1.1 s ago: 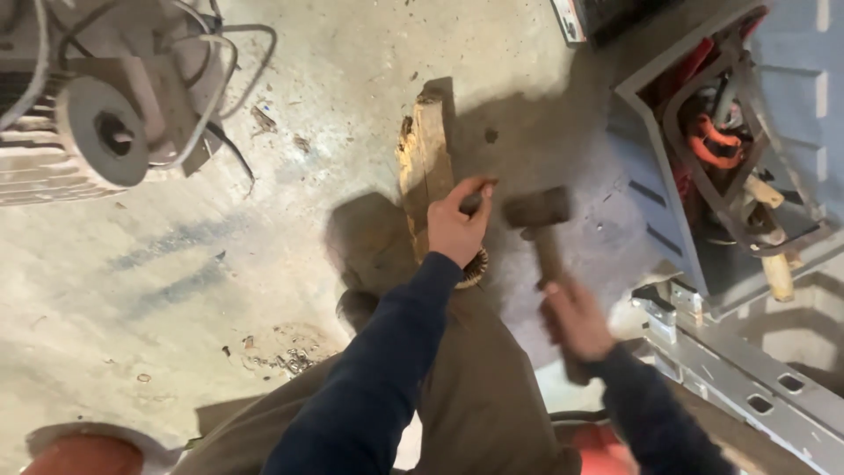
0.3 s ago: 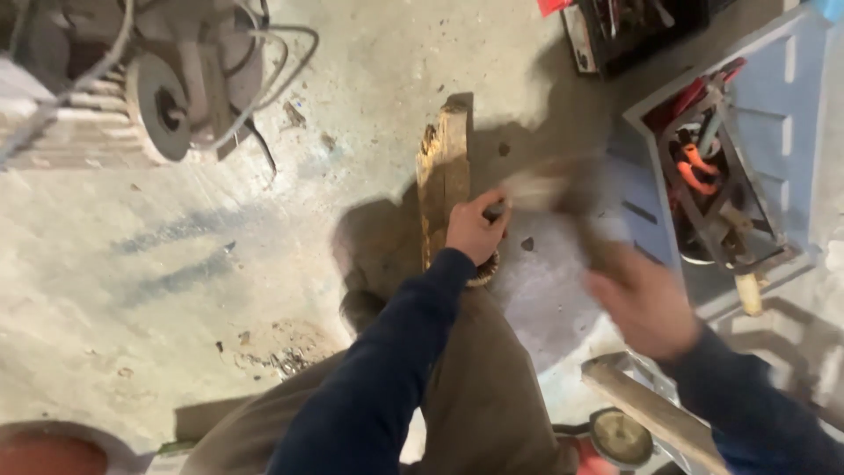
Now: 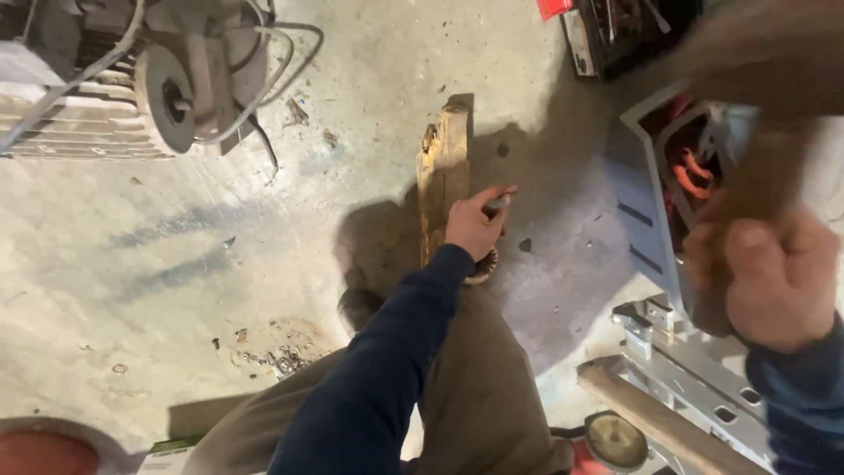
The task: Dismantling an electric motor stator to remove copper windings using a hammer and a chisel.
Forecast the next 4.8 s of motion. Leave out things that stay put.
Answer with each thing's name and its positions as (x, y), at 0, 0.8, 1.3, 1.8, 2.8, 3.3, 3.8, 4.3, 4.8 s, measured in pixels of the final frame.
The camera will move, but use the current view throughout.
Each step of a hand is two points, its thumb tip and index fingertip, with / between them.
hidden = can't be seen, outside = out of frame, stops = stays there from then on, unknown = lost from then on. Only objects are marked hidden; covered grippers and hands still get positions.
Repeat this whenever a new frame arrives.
wooden-handled club hammer: (772, 132) (671, 167) (792, 177) (550, 233) (533, 279) (533, 278) (513, 234) stops
steel chisel: (494, 206) (494, 217) (494, 213) (495, 218) (457, 192) (427, 245) (358, 287) (366, 249) (371, 266)
motor stator with copper windings: (480, 264) (480, 264) (480, 264) (480, 264) (480, 264) (480, 264) (476, 247) (471, 230) (451, 241)
left hand: (510, 202)/(516, 189) (508, 213)/(519, 204) (508, 214)/(516, 200) (507, 217)/(514, 207) (471, 182)/(479, 173) (433, 259)/(414, 244) (372, 295)/(349, 303) (384, 252)/(377, 250) (388, 266)/(382, 240)
right hand: (700, 233)/(677, 236) (641, 266)/(645, 261) (747, 235)/(707, 242) (570, 287)/(590, 289) (548, 294)/(535, 310) (545, 288)/(553, 282) (487, 260)/(487, 226) (479, 242)/(497, 201) (460, 219)/(427, 213)

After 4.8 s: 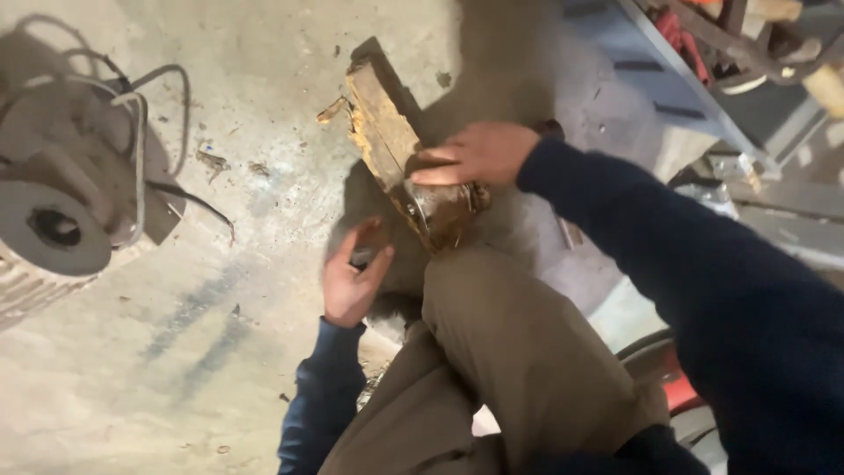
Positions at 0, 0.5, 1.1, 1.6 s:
steel chisel: (360, 260) (367, 247) (389, 204) (416, 154)
motor stator with copper windings: (444, 195) (479, 157) (502, 162) (525, 120)
left hand: (389, 248)/(375, 222) (363, 252)/(359, 246) (490, 132)/(490, 97) (494, 112)/(487, 105)
right hand: (459, 160)/(412, 172) (519, 135)/(511, 134) (490, 183)/(490, 144) (508, 175)/(552, 111)

